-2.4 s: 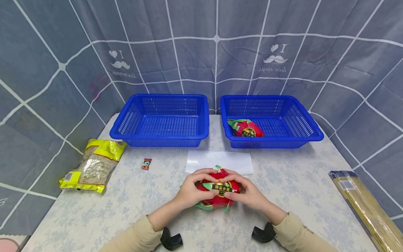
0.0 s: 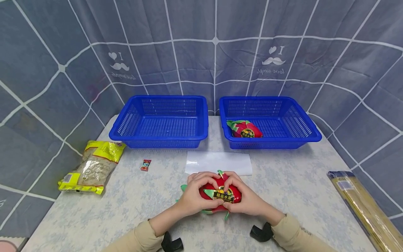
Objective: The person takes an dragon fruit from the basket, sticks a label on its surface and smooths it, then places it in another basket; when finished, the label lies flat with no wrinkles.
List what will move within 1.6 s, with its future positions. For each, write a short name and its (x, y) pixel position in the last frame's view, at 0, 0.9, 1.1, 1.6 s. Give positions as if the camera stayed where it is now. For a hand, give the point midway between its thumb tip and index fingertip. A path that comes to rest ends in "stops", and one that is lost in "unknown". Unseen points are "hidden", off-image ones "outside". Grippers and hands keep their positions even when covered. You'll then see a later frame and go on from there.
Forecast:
red dragon fruit with label: (218, 194) (219, 192) (223, 193) (278, 150)
left hand: (218, 196) (215, 187) (215, 185) (217, 149)
right hand: (223, 198) (219, 191) (226, 188) (287, 144)

